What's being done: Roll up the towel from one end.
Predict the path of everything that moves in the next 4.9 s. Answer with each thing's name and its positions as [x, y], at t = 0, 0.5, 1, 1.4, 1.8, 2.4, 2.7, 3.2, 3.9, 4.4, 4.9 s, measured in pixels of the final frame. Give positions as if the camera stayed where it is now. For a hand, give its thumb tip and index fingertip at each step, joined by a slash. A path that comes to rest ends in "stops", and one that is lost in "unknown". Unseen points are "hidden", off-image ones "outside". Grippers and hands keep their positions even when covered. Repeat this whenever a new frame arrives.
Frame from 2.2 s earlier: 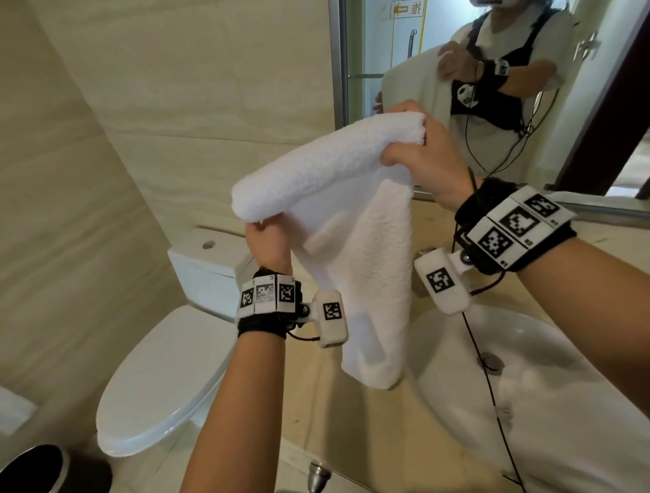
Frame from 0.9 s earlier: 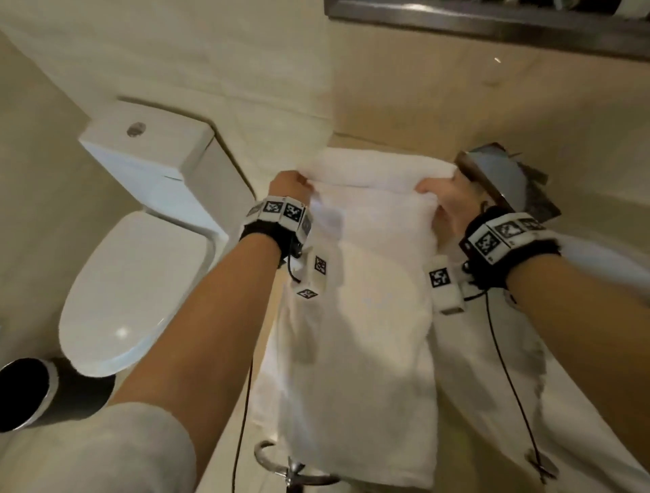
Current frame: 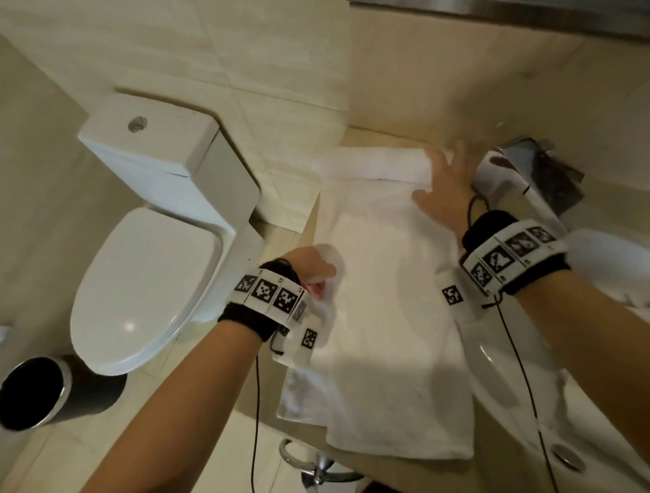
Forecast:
plain white hand towel: [386, 295] [386, 289] [382, 286] [378, 284] [381, 284] [379, 282] [377, 284] [376, 278] [379, 262] stops
left hand: [331, 268]/[326, 286] [331, 333]/[326, 338] [292, 381]/[303, 398] [298, 353]/[290, 377] [334, 296]/[321, 305] [319, 275]/[310, 276] [321, 252]/[320, 258] [335, 213]/[333, 223] [339, 174]/[317, 164] [341, 170]/[324, 160] [316, 156]/[326, 162]
right hand: [416, 191]/[428, 154] [340, 406]/[325, 402] [293, 387]/[290, 390] [352, 368]/[344, 385] [416, 342]/[437, 367] [412, 342]/[420, 364] [419, 248]/[417, 253] [428, 207]/[420, 198] [414, 187]/[400, 175] [417, 165]/[408, 156] [425, 171]/[404, 150]

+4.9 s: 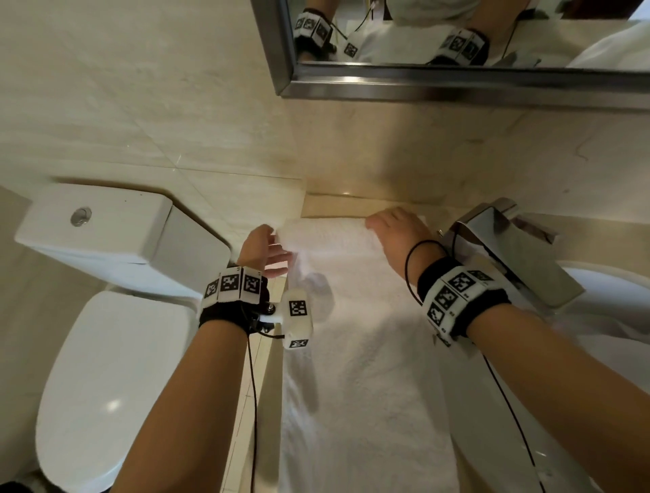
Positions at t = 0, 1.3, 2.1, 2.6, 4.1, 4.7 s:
plain white hand towel: [361, 341] [363, 350] [356, 358] [353, 366] [353, 391] [350, 398]
left hand: [277, 236]/[289, 239] [279, 242]/[285, 254] [297, 238]/[291, 240] [285, 256]/[287, 259] [299, 291]/[318, 265] [301, 313]/[312, 276]
right hand: [392, 238]/[367, 216] [408, 254]/[383, 228] [405, 278]/[386, 256] [400, 277]/[389, 248] [427, 311]/[436, 306] [442, 295]/[442, 302]

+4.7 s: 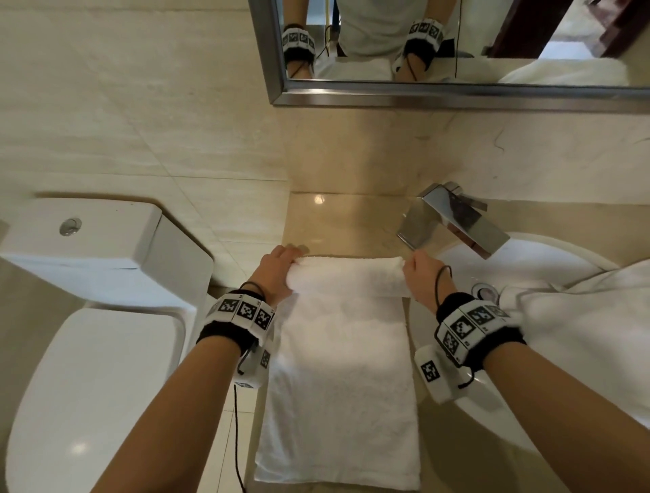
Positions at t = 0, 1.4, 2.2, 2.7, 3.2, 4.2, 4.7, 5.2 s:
plain white hand towel: [343, 356] [344, 383] [345, 385] [348, 391] [347, 391] [347, 405] [347, 415] [349, 419]
left hand: [295, 289]/[302, 257] [293, 328]/[299, 285] [272, 310]/[273, 315] [273, 310]/[272, 309] [261, 320]/[271, 317] [265, 372]/[274, 353] [264, 392]/[270, 369] [269, 391]/[275, 392]
right hand: [410, 259]/[411, 268] [396, 313]/[409, 320] [410, 318]/[414, 328] [402, 313]/[411, 331] [411, 318]/[416, 323] [410, 368]/[405, 358] [411, 385]/[411, 388] [405, 386]/[391, 355]

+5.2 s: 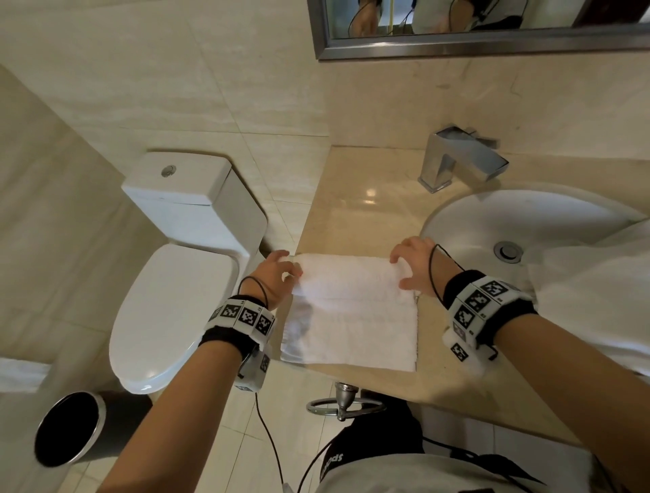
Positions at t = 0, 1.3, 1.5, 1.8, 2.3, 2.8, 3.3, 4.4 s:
plain white hand towel: [351, 305] [357, 315] [357, 315] [361, 312] [360, 312] [361, 313] [359, 331] [365, 306]
left hand: [292, 273]/[297, 279] [303, 303]/[307, 275] [302, 301]/[310, 275] [304, 298]/[308, 274] [306, 299]/[306, 272] [306, 317]/[303, 289] [316, 322]/[307, 314] [322, 316]/[317, 281]
right hand: [401, 283]/[393, 261] [403, 292]/[420, 278] [420, 292]/[420, 289] [420, 299]/[424, 294] [424, 298]/[422, 302] [405, 289]/[400, 273] [412, 330]/[408, 316] [405, 295]/[404, 270]

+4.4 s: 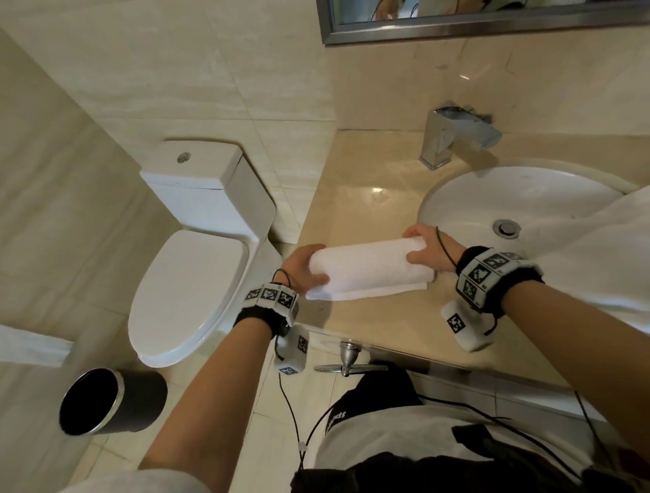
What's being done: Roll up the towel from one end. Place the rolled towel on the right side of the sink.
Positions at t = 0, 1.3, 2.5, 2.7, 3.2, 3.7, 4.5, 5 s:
plain white hand towel: [368, 268] [370, 282] [364, 223] stops
white towel with red flower logo: [604, 259] [604, 259] [604, 259] [604, 259] [604, 259] outside outside outside
left hand: [328, 279]/[323, 248] [329, 306]/[313, 271] [366, 195]/[370, 170] [421, 188]/[433, 170] [566, 241]/[554, 249] [564, 265]/[540, 272] outside outside
right hand: [405, 258]/[404, 237] [420, 291]/[419, 255] [443, 225]/[456, 214] [523, 205]/[542, 191] outside outside outside outside

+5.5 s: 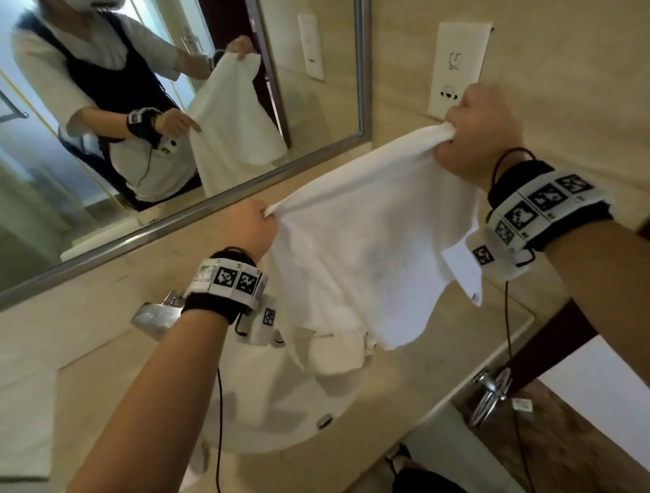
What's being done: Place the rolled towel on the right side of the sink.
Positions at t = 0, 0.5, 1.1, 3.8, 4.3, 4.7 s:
white towel with red flower logo: [371, 244] [363, 274] [408, 269] [382, 293] [377, 298] [377, 296]
left hand: [267, 213]/[272, 217] [310, 173]/[318, 172] [385, 160]/[383, 166] [339, 356]/[329, 362] [341, 373]/[331, 385] [334, 363]/[330, 377]
right hand: [442, 139]/[453, 135] [389, 261]/[390, 266] [384, 204]/[369, 200] [389, 367]/[384, 368] [377, 372]/[387, 377] [390, 374]/[395, 368]

